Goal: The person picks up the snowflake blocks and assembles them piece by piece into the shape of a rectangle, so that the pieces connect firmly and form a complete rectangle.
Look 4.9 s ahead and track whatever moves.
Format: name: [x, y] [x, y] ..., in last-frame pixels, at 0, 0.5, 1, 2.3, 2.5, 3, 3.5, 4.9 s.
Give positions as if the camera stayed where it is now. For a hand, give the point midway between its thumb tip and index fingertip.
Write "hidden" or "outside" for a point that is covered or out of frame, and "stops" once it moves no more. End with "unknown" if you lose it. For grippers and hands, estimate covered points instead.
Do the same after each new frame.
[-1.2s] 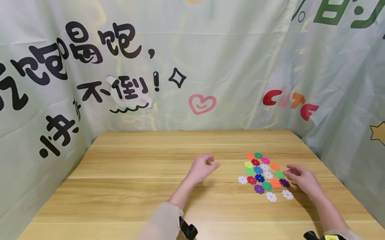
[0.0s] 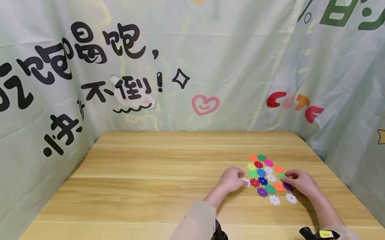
white snowflake block: [246, 182] [245, 182] [242, 180] [223, 169] [214, 167] [201, 164] stops
light green snowflake block: [282, 176] [283, 177] [285, 176] [257, 161] [247, 159] [222, 159] [214, 162] [209, 166]
left hand: [250, 181] [250, 184] [246, 182] [228, 169] [218, 167] [204, 163] [203, 163] [205, 166]
right hand: [288, 177] [289, 178] [290, 177] [259, 159] [250, 158] [224, 158] [216, 161] [212, 168]

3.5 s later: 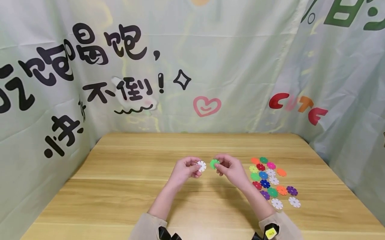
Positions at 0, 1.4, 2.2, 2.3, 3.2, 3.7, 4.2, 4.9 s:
light green snowflake block: [215, 164] [210, 169] [208, 169] [208, 168] [207, 168] stops
left hand: [205, 165] [206, 168] [207, 169] stops
right hand: [217, 163] [213, 170] [213, 170] [214, 169] [213, 169] [225, 162] [256, 160] [288, 163]

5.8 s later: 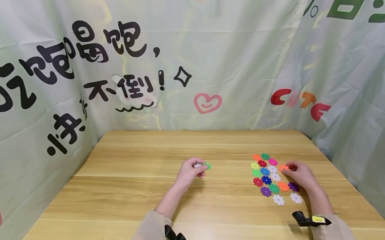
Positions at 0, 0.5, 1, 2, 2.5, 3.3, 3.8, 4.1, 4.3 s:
orange snowflake block: [284, 168] [284, 167] [282, 165] [248, 158] [228, 163] [216, 168] stops
right hand: [289, 170] [289, 168] [288, 163] [254, 158] [233, 163] [219, 167] stops

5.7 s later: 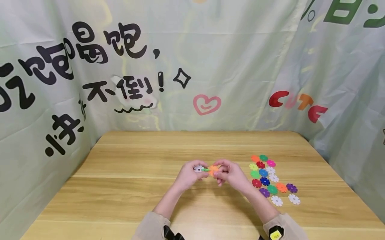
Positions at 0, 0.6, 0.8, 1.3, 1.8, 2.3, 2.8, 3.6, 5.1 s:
white snowflake block: [271, 171] [271, 171] [271, 171] [271, 171] [271, 171] [271, 171] [270, 170] [273, 169] [230, 168]
right hand: [217, 171] [215, 173] [215, 173] [221, 168] [252, 160] [273, 159] [278, 168] [279, 170] [234, 168]

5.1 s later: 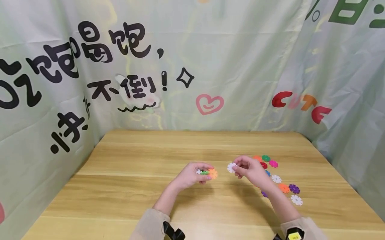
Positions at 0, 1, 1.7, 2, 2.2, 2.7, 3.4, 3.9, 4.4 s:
white snowflake block: [232, 167] [222, 174] stops
right hand: [236, 168] [225, 174] [223, 176] [223, 175] [228, 170] [247, 161] [269, 159] [267, 165] [268, 165]

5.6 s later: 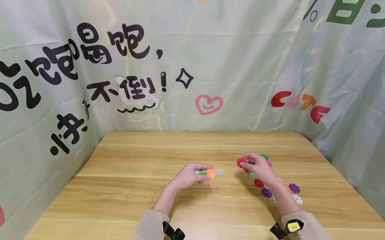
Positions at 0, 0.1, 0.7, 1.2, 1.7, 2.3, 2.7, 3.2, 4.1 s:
white snowflake block: [197, 172] [197, 172] [196, 172] [196, 172] [196, 172] [196, 173] [197, 174] [198, 174] [192, 190]
light green snowflake block: [203, 173] [202, 172] [202, 172] [202, 172] [202, 172] [201, 173] [202, 174] [202, 174] [198, 186]
orange snowflake block: [211, 173] [211, 173] [210, 172] [210, 172] [210, 173] [209, 174] [210, 175] [209, 175] [205, 185]
white snowflake block: [219, 172] [218, 171] [218, 170] [218, 171] [217, 171] [217, 173] [218, 173] [217, 174] [213, 181]
red snowflake block: [242, 163] [239, 164] [229, 170] [227, 171] [225, 172] [225, 173] [225, 173] [225, 174] [220, 181]
right hand: [245, 162] [242, 163] [232, 169] [229, 170] [227, 171] [226, 172] [226, 172] [225, 172] [220, 178]

